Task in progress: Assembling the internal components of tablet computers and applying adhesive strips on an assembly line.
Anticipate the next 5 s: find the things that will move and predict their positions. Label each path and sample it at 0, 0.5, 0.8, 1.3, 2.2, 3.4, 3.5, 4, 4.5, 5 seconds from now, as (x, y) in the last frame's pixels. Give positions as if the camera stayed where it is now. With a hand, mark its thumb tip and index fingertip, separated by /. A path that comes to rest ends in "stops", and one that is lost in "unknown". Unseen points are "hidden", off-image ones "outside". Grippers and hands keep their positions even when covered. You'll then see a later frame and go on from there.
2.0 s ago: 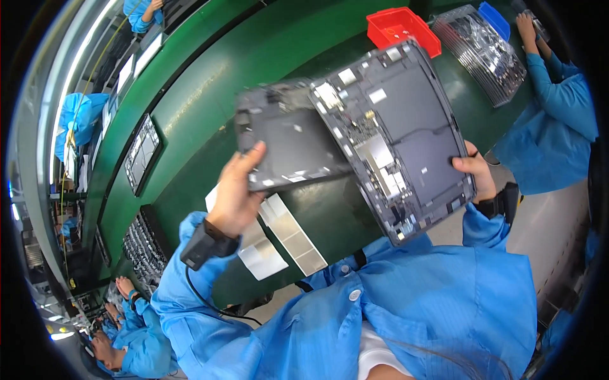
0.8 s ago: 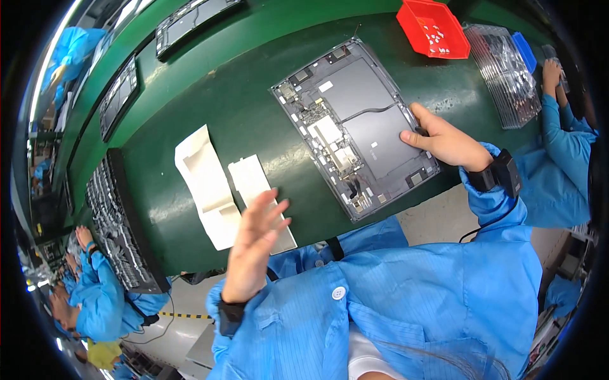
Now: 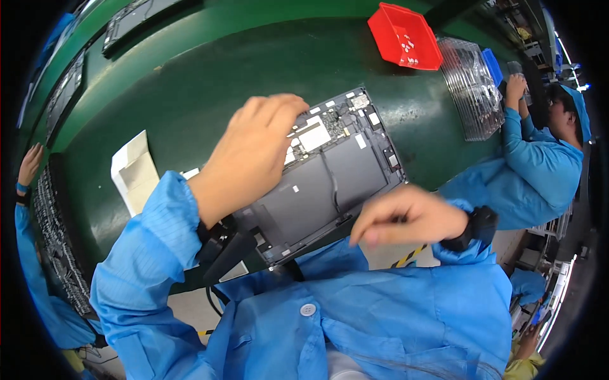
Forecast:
dark tablet chassis with circuit board: (143, 19) (143, 19) (143, 19) (143, 19) (143, 19) (143, 19) (143, 19) (163, 23) (114, 52) (162, 182)
dark tablet chassis with circuit board: (309, 180) (321, 176) stops
black tweezers: hidden (361, 118) (367, 128) (373, 129) (456, 54) (440, 107) (437, 116) (451, 137) (463, 159) (358, 92)
left hand: (289, 135)/(307, 108) (327, 127)/(326, 119) (331, 125)/(330, 118) (329, 123)/(329, 119) (330, 123)/(333, 115) (114, 105)/(105, 97) (98, 98)/(87, 99) (112, 53)/(110, 65) (67, 113)/(72, 107) (118, 288)/(126, 256)
right hand: (365, 231)/(356, 229) (349, 125)/(352, 115) (356, 125)/(354, 117) (349, 127)/(353, 118) (424, 56)/(426, 59) (415, 95)/(406, 113) (417, 106)/(410, 122) (447, 157)/(439, 168) (436, 143)/(430, 148) (338, 116)/(359, 120)

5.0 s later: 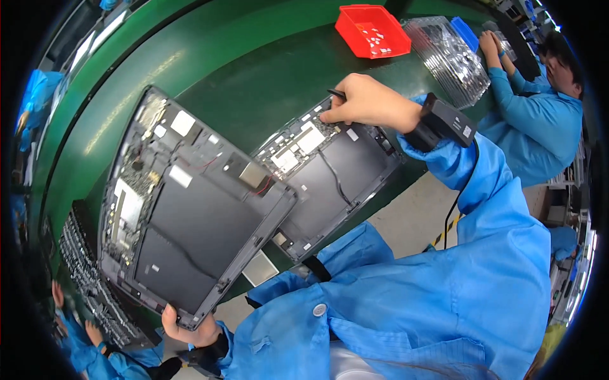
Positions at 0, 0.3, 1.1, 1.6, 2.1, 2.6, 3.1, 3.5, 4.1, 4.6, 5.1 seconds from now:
dark tablet chassis with circuit board: (186, 209) (183, 191) (187, 192) (206, 188) (310, 195) (330, 195) (328, 186) stops
black tweezers: (338, 94) (365, 90) (366, 92) (376, 83) (370, 113) (364, 142) (382, 138) (377, 148) (367, 154) (376, 141) (376, 147)
left hand: (160, 311)/(163, 281) (152, 293)/(153, 264) (149, 289)/(153, 260) (163, 283)/(166, 257) (268, 255)/(256, 253) (326, 143)/(326, 135) (343, 134)/(342, 126) (341, 134)/(342, 127) (343, 134)/(343, 128) stops
right hand: (325, 119)/(345, 118) (345, 116)/(350, 118) (345, 115)/(360, 123) (347, 84)/(358, 110) (386, 158)/(389, 140) (348, 146)/(355, 134) (361, 130)/(362, 121) (360, 132)/(362, 124) (371, 137)/(362, 124) (370, 138)/(369, 128) (369, 138)/(366, 126)

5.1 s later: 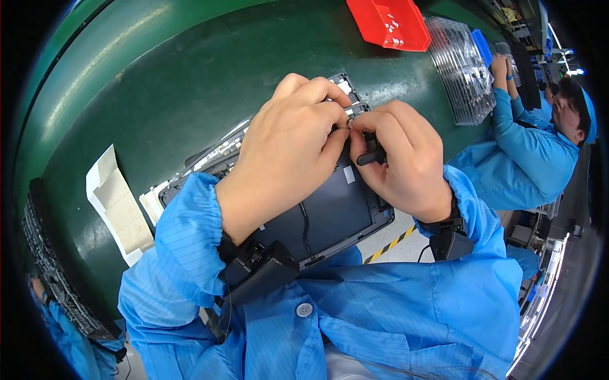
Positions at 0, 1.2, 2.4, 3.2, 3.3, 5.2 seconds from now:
black tweezers: (370, 156) (402, 136) (380, 191) (401, 135) (404, 131) (392, 179)
left hand: (335, 132)/(337, 125) (337, 136)/(337, 129) (322, 125)/(330, 101) (317, 126)/(328, 107) (318, 126)/(329, 107) (337, 145)/(354, 126)
right hand: (363, 142)/(365, 130) (360, 141)/(363, 131) (370, 170)/(358, 142) (364, 157)/(354, 141) (365, 156)/(356, 141) (362, 142)/(365, 127)

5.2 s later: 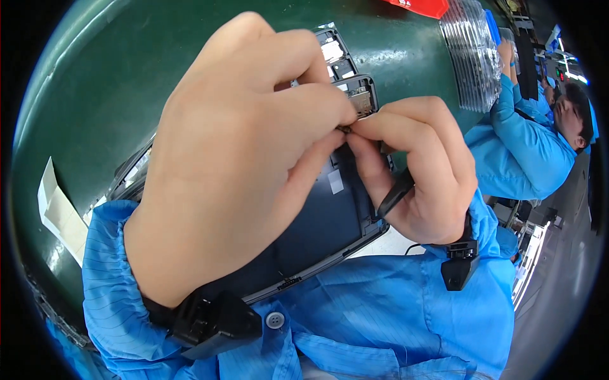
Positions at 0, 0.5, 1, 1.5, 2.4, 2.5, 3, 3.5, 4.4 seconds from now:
dark tablet chassis with circuit board: (276, 195) (276, 195) (276, 195) (276, 195) (151, 254) (57, 262) hidden hidden hidden
black tweezers: (396, 193) (401, 193) (368, 212) (381, 192) (468, 183) (506, 187) hidden hidden (156, 207)
left hand: (318, 137)/(347, 112) (300, 132)/(320, 115) (310, 114)/(345, 76) (265, 87)/(293, 39) (115, 344)/(67, 259) (64, 325)/(32, 256) (105, 320)/(109, 316) (196, 348)/(190, 334) (177, 270)/(174, 245)
right hand: (354, 132)/(363, 114) (350, 132)/(357, 116) (353, 167)/(354, 136) (355, 176)/(333, 133) (452, 194)/(431, 96) (468, 234)/(377, 134) unknown

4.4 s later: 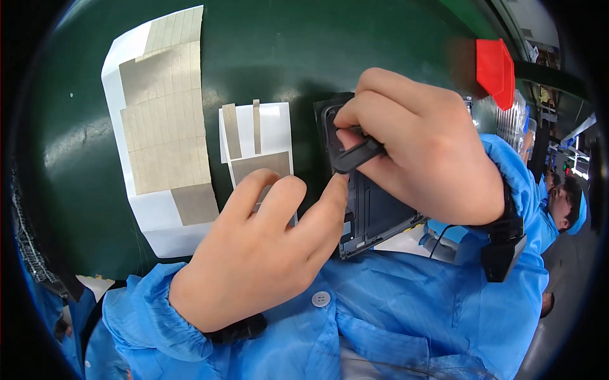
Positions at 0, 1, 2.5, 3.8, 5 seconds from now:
black tweezers: (359, 155) hidden (339, 61) (387, 94) (433, 65)
narrow silver adhesive strip: (256, 126) (256, 126) (258, 124) (334, 146) (364, 130)
left hand: (305, 225)/(325, 198) (249, 208)/(270, 161) (226, 129)/(215, 106) (323, 265)/(343, 224) (360, 281)/(377, 263)
right hand: (360, 136)/(357, 119) (399, 142)/(346, 114) (340, 79)/(335, 51) (420, 74)/(393, 65) (437, 67)/(421, 34)

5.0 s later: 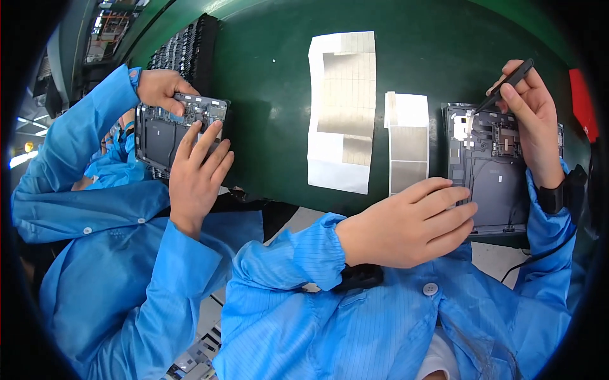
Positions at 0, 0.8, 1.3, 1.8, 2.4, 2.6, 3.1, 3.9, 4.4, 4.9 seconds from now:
black tweezers: (504, 85) (508, 87) (510, 87) (510, 87) (511, 87) (512, 88) (507, 84) (494, 100) (484, 103) (478, 104)
narrow silver adhesive strip: (469, 131) (472, 131) (474, 132) (475, 132) (475, 132) (477, 132) (468, 131) (467, 144) (467, 135) (458, 140)
left hand: (449, 237)/(464, 224) (432, 213)/(449, 201) (432, 215)/(449, 203) (432, 217)/(448, 204) (430, 218)/(446, 209) (430, 219)/(447, 210) (415, 211)/(436, 189) (422, 192)/(443, 168) (431, 178)/(448, 149) (435, 170)/(449, 144)

